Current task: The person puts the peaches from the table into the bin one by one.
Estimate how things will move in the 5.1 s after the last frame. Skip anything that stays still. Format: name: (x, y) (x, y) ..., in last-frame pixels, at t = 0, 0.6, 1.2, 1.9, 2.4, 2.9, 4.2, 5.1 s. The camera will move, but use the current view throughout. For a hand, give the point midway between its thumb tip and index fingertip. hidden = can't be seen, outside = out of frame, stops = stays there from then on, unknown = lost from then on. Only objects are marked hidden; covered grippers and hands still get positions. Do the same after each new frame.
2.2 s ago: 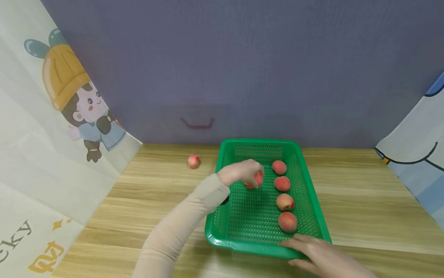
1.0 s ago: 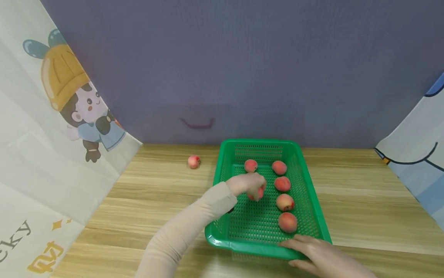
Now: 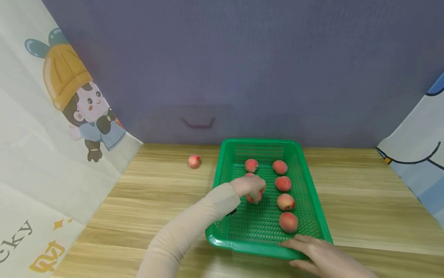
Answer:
left hand: (259, 202) (258, 202) (259, 203) (262, 203) (264, 201) (268, 197) (256, 182) (231, 163)

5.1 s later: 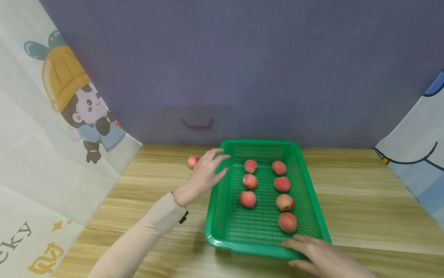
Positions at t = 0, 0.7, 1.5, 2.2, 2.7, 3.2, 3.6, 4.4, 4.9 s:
left hand: (230, 163) (212, 159) (203, 158) (201, 158) (199, 160) (200, 161) (199, 161) (201, 160) (203, 159)

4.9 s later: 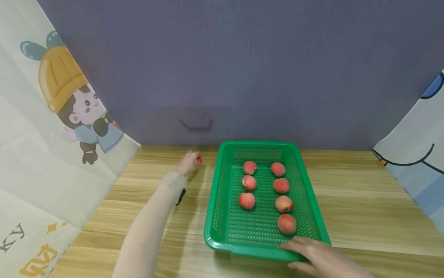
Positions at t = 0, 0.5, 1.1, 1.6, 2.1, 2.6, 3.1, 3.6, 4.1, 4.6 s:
pink-red peach: (196, 161) (197, 161) (201, 162) (205, 161) (212, 161) (225, 166) (241, 172) (254, 182) (261, 191) (261, 198)
left hand: (202, 160) (202, 164) (204, 164) (208, 162) (215, 164) (229, 168) (244, 178) (257, 188) (263, 195) (264, 201)

